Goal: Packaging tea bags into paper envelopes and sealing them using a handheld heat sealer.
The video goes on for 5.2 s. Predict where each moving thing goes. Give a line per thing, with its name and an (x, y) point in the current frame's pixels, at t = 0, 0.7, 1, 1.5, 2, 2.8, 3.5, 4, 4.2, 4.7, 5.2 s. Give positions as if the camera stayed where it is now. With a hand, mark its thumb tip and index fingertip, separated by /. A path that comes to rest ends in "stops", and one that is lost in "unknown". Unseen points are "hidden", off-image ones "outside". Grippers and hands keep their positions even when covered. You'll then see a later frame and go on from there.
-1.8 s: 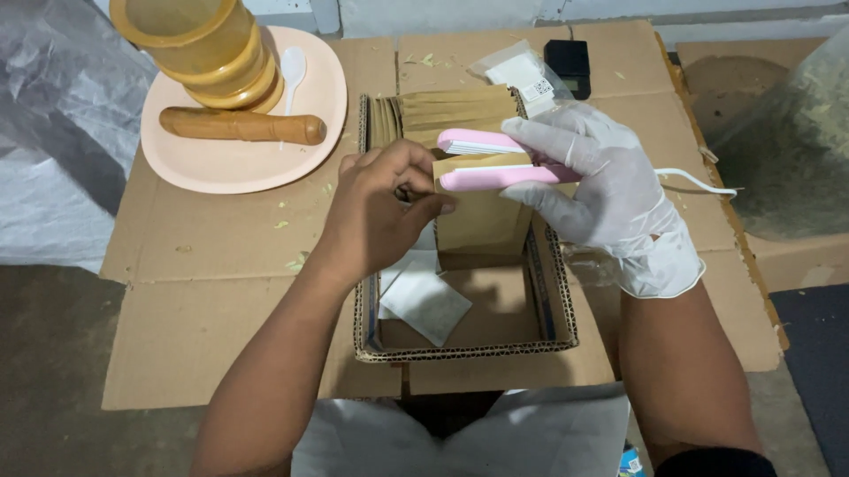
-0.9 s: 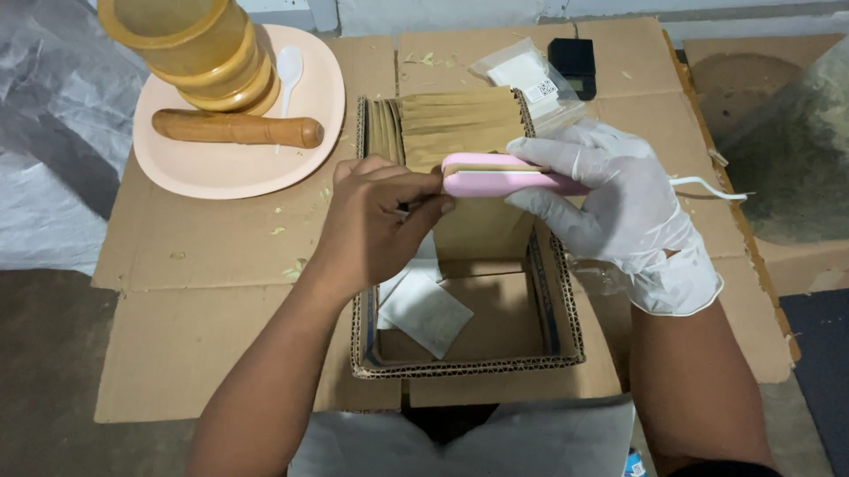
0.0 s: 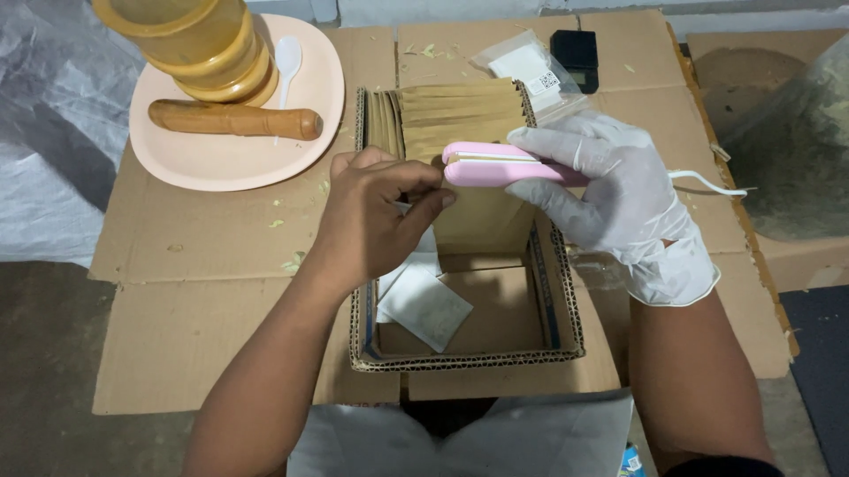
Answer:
pink handheld heat sealer: (515, 166) (514, 165) (511, 167) (508, 173) (508, 175) (510, 174) (511, 180) (505, 189) (506, 191) (496, 200) (494, 199)
brown paper envelope: (484, 209) (487, 208) (485, 208) (483, 213) (483, 213) (483, 213) (483, 215) (486, 218) (486, 219) (488, 229) (486, 229)
left hand: (450, 197)/(452, 196) (459, 208)/(443, 176) (457, 209)/(445, 186) (453, 211)/(434, 217) (456, 211)/(433, 221) (455, 210)/(427, 222) (457, 209)/(429, 224) (476, 227)/(449, 122) (465, 219)/(470, 158) (468, 220)/(486, 178) (461, 214)/(478, 186)
right hand: (509, 182)/(513, 136) (508, 183)/(512, 136) (507, 186)/(512, 138) (504, 191)/(508, 139) (503, 189)/(505, 144) (506, 190)/(509, 143) (508, 192)/(509, 153) (508, 197)/(504, 164) (505, 199)/(501, 164) (498, 205)/(481, 184) (496, 202)/(483, 172)

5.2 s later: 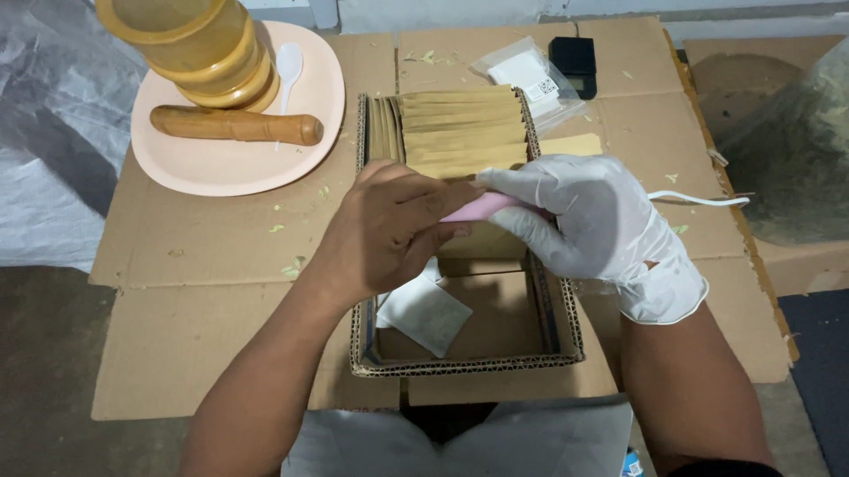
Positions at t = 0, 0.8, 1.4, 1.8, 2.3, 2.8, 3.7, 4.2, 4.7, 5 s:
pink handheld heat sealer: (494, 205) (494, 210) (495, 208) (509, 206) (508, 195) (507, 187) stops
brown paper envelope: (486, 235) (483, 236) (481, 238) (489, 234) (488, 225) stops
left hand: (461, 220)/(478, 193) (464, 233)/(483, 189) (465, 221)/(481, 192) (472, 244)/(475, 157) (467, 227)/(428, 242) (466, 224)/(442, 226) (468, 223)/(444, 222) (470, 226)/(451, 219) stops
right hand: (496, 209)/(482, 179) (508, 215)/(490, 178) (493, 215)/(479, 184) (510, 216)/(512, 197) (506, 194)/(469, 189) (509, 189)/(469, 176) (508, 189)/(503, 199) (507, 186)/(465, 174) (509, 190)/(464, 178) (507, 184)/(461, 180)

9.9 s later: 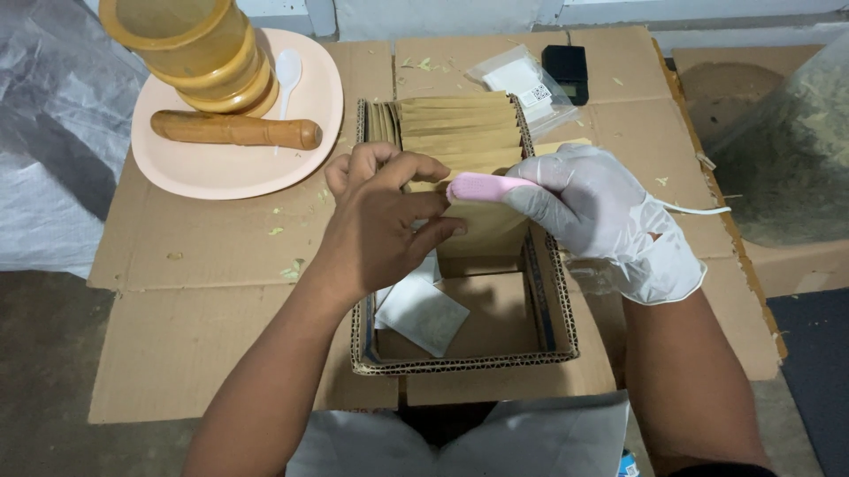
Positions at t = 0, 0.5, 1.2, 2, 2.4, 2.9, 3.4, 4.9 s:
left hand: (466, 227)/(452, 217) (467, 227)/(438, 227) (466, 229)/(449, 223) stops
right hand: (504, 189)/(459, 181) (503, 188)/(524, 213) (504, 188)/(508, 204) (501, 189)/(515, 209) (498, 189)/(509, 210) (498, 191)/(512, 210) stops

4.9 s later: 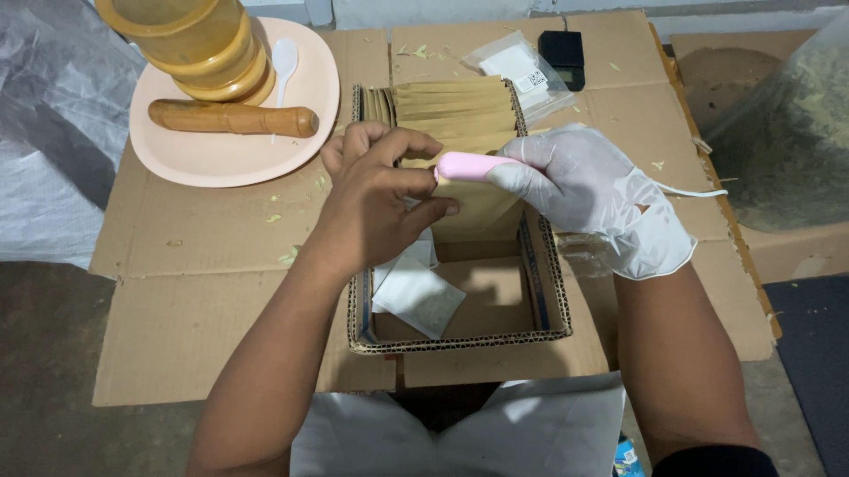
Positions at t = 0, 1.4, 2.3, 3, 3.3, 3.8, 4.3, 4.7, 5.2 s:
pink handheld heat sealer: (491, 166) (491, 166) (491, 166) (498, 167) (531, 127) (568, 147) (621, 132) (650, 135) (678, 158)
left hand: (460, 209)/(442, 205) (459, 211)/(443, 204) (459, 210)/(441, 205) (461, 212)/(419, 219) (460, 217)/(429, 201) (467, 198)/(442, 109) (570, 155)/(576, 89) (582, 146)/(589, 121) (626, 165)/(621, 151)
right hand: (492, 170)/(511, 192) (492, 171)/(518, 195) (491, 170)/(519, 196) (497, 172)/(500, 183) (533, 139)/(519, 128) (551, 183)/(544, 122) (588, 172)/(595, 120) (626, 158)/(643, 143) (647, 172)/(682, 176)

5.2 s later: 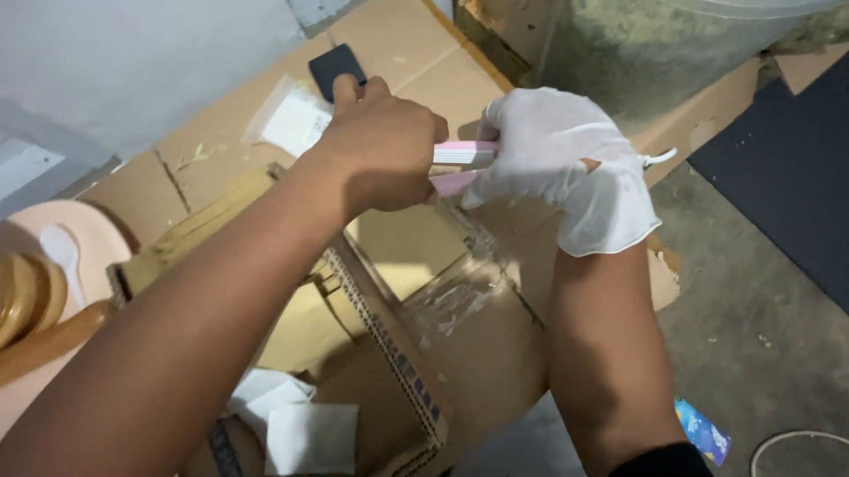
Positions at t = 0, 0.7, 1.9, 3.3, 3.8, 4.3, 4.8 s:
pink handheld heat sealer: (471, 164) (479, 158) outside stops
brown paper envelope: (292, 329) (292, 329) (284, 322) (318, 263) (298, 242) (245, 273) (243, 286)
left hand: (431, 192)/(421, 177) (416, 171)/(421, 175) (186, 363)/(148, 323) (200, 374)/(206, 365) (222, 388)/(220, 372) (196, 383)/(148, 340) (173, 379)/(147, 381)
right hand: (448, 196)/(492, 171) (461, 185)/(492, 143) (247, 322)/(213, 294) (315, 258)/(292, 200) (315, 250)/(288, 179) (271, 278)/(247, 215) (257, 290)/(240, 236)

